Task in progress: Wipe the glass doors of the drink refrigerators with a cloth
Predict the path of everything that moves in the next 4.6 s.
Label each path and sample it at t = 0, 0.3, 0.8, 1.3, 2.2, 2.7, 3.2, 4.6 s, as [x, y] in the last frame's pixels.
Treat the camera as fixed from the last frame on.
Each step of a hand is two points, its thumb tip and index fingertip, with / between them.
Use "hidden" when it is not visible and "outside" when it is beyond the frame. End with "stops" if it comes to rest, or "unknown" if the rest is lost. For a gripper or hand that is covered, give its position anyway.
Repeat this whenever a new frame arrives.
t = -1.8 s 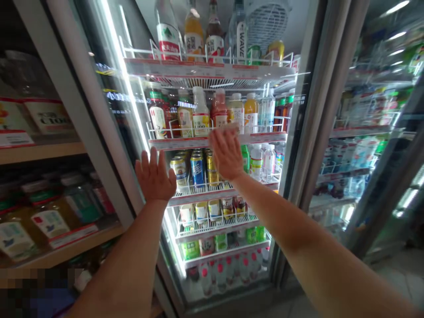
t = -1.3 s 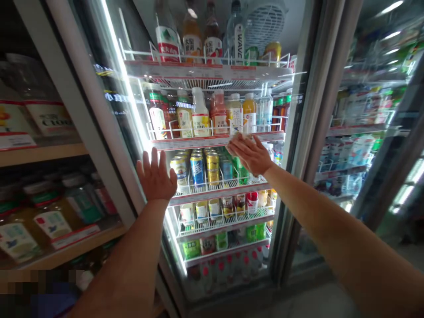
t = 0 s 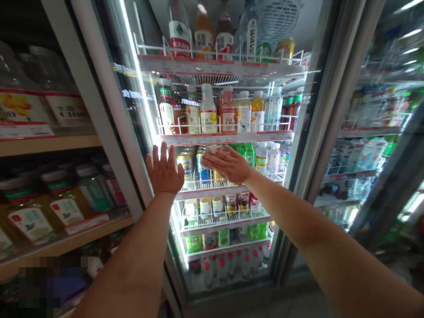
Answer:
small beige wiping cloth: [213, 153] [228, 146] [250, 127] [258, 119] [261, 136] [287, 130] [276, 126] [273, 126]
left hand: [182, 165]/[173, 145] [182, 165]/[172, 145] [183, 164]/[172, 145] [203, 145]/[194, 133] [222, 144]/[225, 125] stops
right hand: [218, 167]/[204, 160] [231, 159]/[222, 147] [245, 142]/[240, 128] [247, 138]/[245, 118] [258, 151]/[251, 137] [268, 143]/[269, 126] [259, 139]/[263, 121] [257, 138]/[262, 120]

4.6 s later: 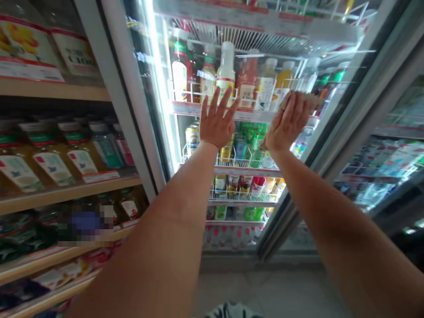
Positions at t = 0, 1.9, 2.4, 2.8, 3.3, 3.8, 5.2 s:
small beige wiping cloth: [298, 104] [265, 121] [284, 145] [325, 126] [305, 155] [267, 153] [286, 157]
right hand: [276, 116]/[285, 96] [263, 137]/[260, 121] [268, 154]/[274, 140] [292, 131]/[304, 118] [286, 156]/[301, 143] [251, 162]/[257, 147] [277, 157]/[287, 145]

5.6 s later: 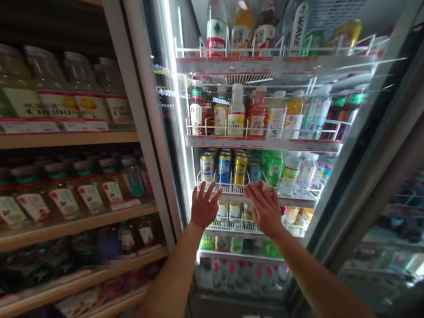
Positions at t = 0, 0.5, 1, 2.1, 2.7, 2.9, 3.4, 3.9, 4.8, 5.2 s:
small beige wiping cloth: [261, 189] [270, 192] [266, 196] [305, 178] [281, 241] [272, 244] [259, 270] [248, 186] [263, 196] [252, 192]
left hand: [215, 199]/[223, 188] [228, 204]/[229, 188] [230, 204]/[227, 188] [248, 212]/[255, 200] [225, 216]/[247, 221] [219, 219]/[238, 228] [212, 226]/[231, 242] [210, 215]/[221, 211] [213, 187]/[212, 175] [212, 187]/[212, 175]
right hand: [255, 201]/[250, 186] [269, 203]/[264, 189] [269, 208]/[259, 195] [287, 191]/[286, 176] [246, 206]/[249, 207] [235, 215]/[240, 216] [230, 230]/[237, 234] [254, 192]/[241, 181] [261, 210]/[252, 197] [247, 205]/[251, 188]

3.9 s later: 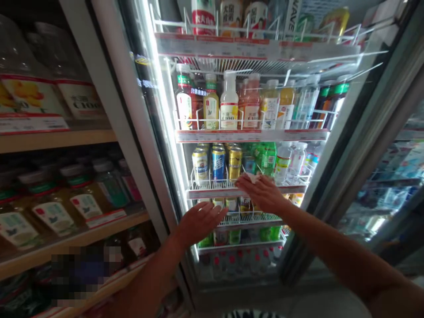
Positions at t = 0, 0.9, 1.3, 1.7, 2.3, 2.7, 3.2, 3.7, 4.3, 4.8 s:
small beige wiping cloth: [249, 180] [263, 189] [253, 186] [296, 163] [266, 173] [307, 165] [312, 165] [318, 164] [277, 157] [270, 161]
left hand: [214, 215]/[225, 210] [212, 186]/[212, 173] [211, 186]/[212, 174] [211, 187]/[212, 174] [211, 187]/[212, 175] [210, 187]/[212, 175] [210, 187]/[212, 174] [217, 172]/[215, 156] stops
right hand: [255, 185]/[242, 177] [262, 202]/[253, 191] [248, 199]/[252, 182] [272, 178]/[287, 162] [250, 188]/[257, 172] [282, 172]/[301, 158] [284, 171]/[303, 156] [289, 171]/[306, 155] [253, 171]/[267, 153] [252, 176]/[261, 159]

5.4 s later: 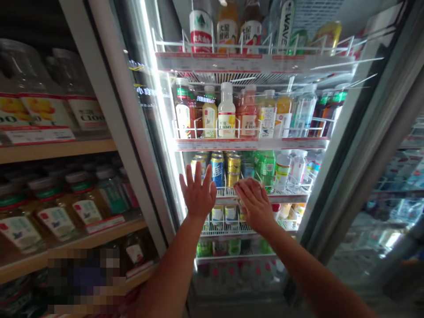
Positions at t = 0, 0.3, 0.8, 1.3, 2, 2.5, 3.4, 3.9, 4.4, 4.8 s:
small beige wiping cloth: [248, 185] [289, 168] [277, 173] [267, 181] [301, 180] [323, 184] [333, 176] [308, 180] [287, 162] [287, 162]
right hand: [247, 197]/[244, 181] [266, 182]/[278, 165] [257, 186]/[265, 170] [258, 193]/[261, 177] [281, 193]/[291, 178] [294, 195]/[305, 180] [306, 187]/[318, 172] [286, 187]/[298, 172] [277, 178]/[274, 162] [277, 174]/[278, 157]

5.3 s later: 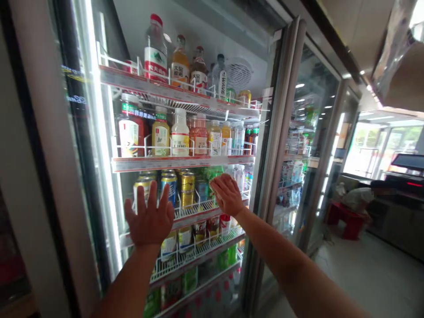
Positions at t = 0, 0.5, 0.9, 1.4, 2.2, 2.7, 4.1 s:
small beige wiping cloth: [221, 181] [257, 170] [260, 174] [255, 162] [257, 154] [242, 135] [251, 145]
right hand: [217, 195]/[210, 183] [243, 170]/[250, 159] [247, 176]/[252, 165] [241, 166]/[247, 154] [242, 155]/[247, 144] [232, 145]/[234, 131] [238, 152]/[241, 139]

